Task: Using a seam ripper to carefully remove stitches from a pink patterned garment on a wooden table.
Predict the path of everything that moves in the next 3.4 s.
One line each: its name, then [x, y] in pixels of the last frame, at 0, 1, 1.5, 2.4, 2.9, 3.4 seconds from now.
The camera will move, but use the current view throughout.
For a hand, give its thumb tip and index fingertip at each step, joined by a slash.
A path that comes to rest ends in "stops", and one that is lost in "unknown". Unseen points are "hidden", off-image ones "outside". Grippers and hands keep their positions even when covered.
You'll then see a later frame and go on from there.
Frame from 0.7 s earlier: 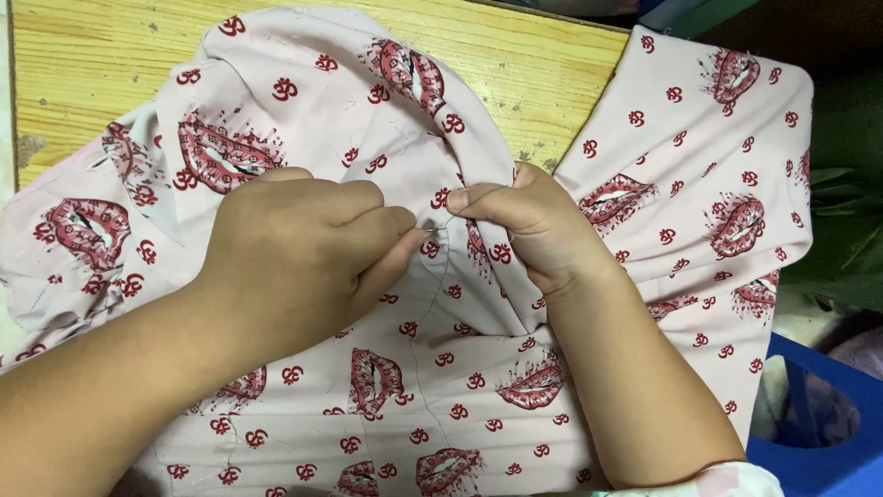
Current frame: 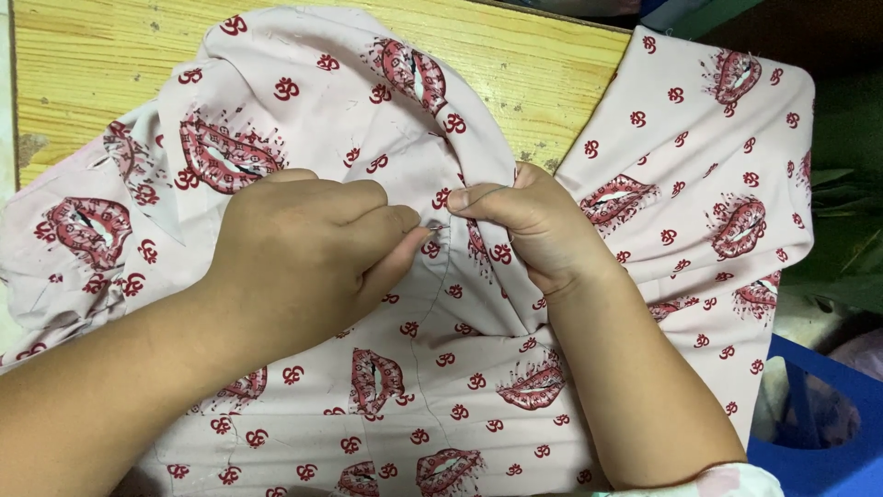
left hand: [417, 221]/[382, 247] [417, 219]/[375, 248] [404, 230]/[419, 221] [423, 222]/[388, 248] [426, 208]/[424, 215] [410, 220]/[402, 223]
right hand: [449, 205]/[447, 188] [445, 204]/[443, 191] [442, 202]/[437, 184] [440, 203]/[434, 173] stops

